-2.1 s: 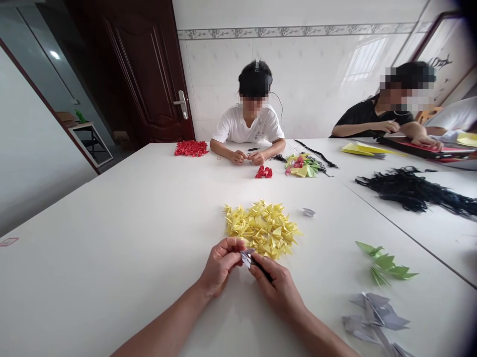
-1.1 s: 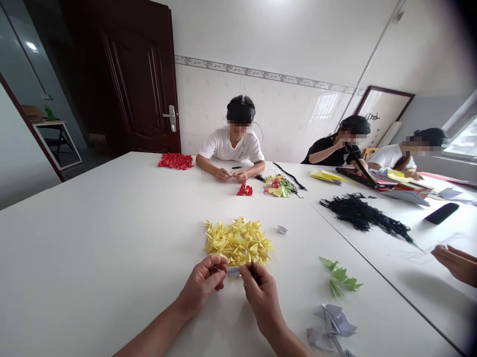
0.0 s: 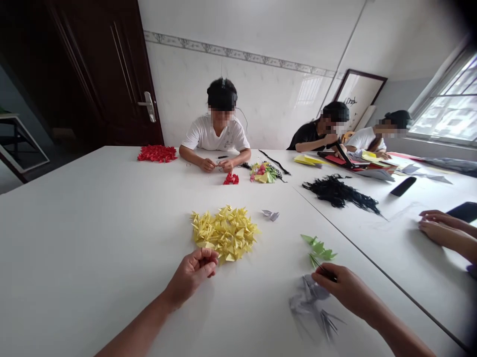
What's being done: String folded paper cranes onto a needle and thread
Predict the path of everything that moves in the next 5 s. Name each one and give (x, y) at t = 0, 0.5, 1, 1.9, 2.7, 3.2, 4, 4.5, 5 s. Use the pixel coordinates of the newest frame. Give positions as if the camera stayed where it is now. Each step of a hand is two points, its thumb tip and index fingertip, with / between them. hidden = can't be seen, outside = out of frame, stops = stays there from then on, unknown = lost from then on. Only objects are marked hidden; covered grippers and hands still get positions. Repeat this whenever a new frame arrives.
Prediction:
black tweezers: (326, 272) (244, 258) (232, 261) (235, 275) (234, 275) (235, 273) (236, 273) (234, 274) (241, 265)
right hand: (313, 272)/(328, 286) (225, 258)/(232, 268) (231, 263)/(227, 260) (225, 272)/(220, 271) (224, 273)/(220, 277) (224, 271)/(219, 276) (225, 271)/(220, 276) (225, 272)/(220, 275) (227, 265)/(231, 255)

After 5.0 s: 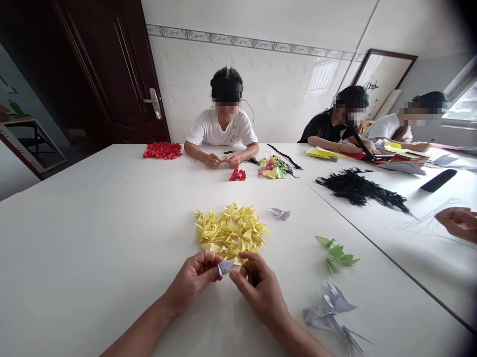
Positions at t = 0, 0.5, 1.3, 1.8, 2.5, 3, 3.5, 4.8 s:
black tweezers: (248, 272) (246, 278) (297, 222) (262, 214) (226, 206) (212, 211) (217, 218) (372, 270)
pile of yellow paper cranes: (231, 231) (231, 231) (231, 231) (232, 234) (217, 249) (184, 281) (179, 277) (132, 289)
lavender paper crane: (226, 267) (226, 277) (288, 229) stops
left hand: (223, 267)/(224, 264) (227, 279)/(227, 274) (223, 276)/(226, 267) (231, 308)/(237, 297) (251, 334)/(254, 332) outside/(277, 347) (261, 341)/(260, 311) (237, 312)/(249, 298)
right hand: (232, 272)/(236, 260) (231, 273)/(231, 283) (288, 222)/(291, 225) (251, 205)/(253, 205) (218, 208)/(219, 207) (202, 216)/(205, 217) (212, 221)/(215, 218) (344, 266)/(337, 264)

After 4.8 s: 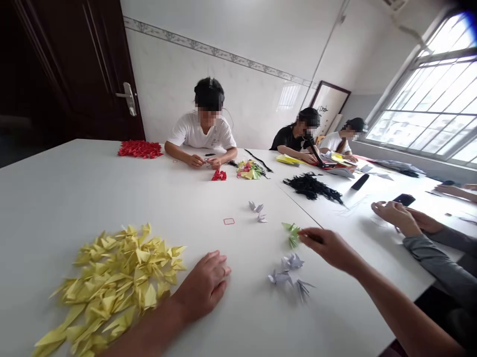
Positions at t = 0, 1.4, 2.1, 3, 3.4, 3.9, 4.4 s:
black tweezers: (314, 237) (246, 234) (247, 234) (243, 238) stops
right hand: (298, 236)/(294, 238) (237, 234)/(242, 244) (245, 226)/(242, 243) (244, 231)/(238, 250) (241, 234)/(233, 247) unknown

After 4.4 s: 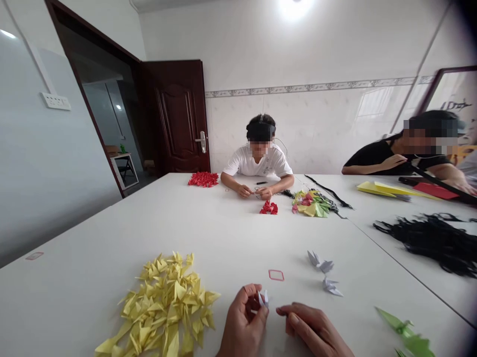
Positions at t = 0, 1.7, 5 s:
right hand: (289, 312)/(278, 319) (281, 309)/(274, 308) unknown

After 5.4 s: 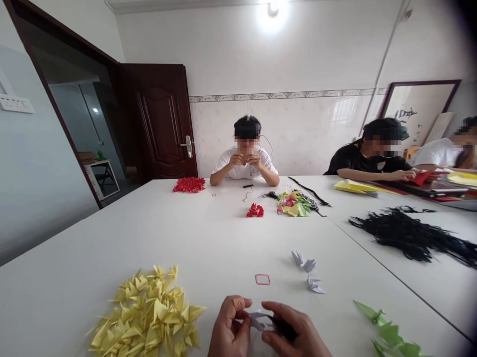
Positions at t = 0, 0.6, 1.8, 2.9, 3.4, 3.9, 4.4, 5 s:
black tweezers: (283, 327) (281, 323) (317, 282) (297, 296) (298, 315) (288, 310) (283, 323) (285, 326)
lavender paper crane: (260, 320) (259, 318) (304, 266) (303, 273) stops
lavender paper crane: hidden hidden outside (270, 330) (266, 320) (254, 306) (255, 309) (257, 311)
left hand: (254, 321)/(249, 308) (255, 318)/(250, 306) outside (265, 322)/(264, 322) (258, 318)/(260, 313) (244, 303)/(238, 297) (245, 302)/(241, 299) (247, 306)/(243, 302)
right hand: (267, 333)/(259, 310) (268, 325)/(265, 328) (304, 276)/(302, 284) (283, 293)/(281, 290) (279, 310)/(274, 308) (283, 307)/(273, 304) (270, 316)/(265, 324) (271, 319)/(265, 327)

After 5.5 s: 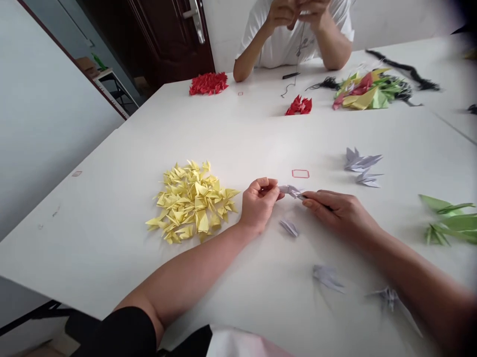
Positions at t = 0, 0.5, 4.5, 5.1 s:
black tweezers: (317, 202) (330, 201) (341, 180) (341, 182)
lavender paper crane: (291, 191) (292, 190) (334, 163) (332, 165)
right hand: (306, 200)/(298, 200) (308, 199)/(308, 195) (328, 174)/(326, 184) (326, 176)/(321, 182)

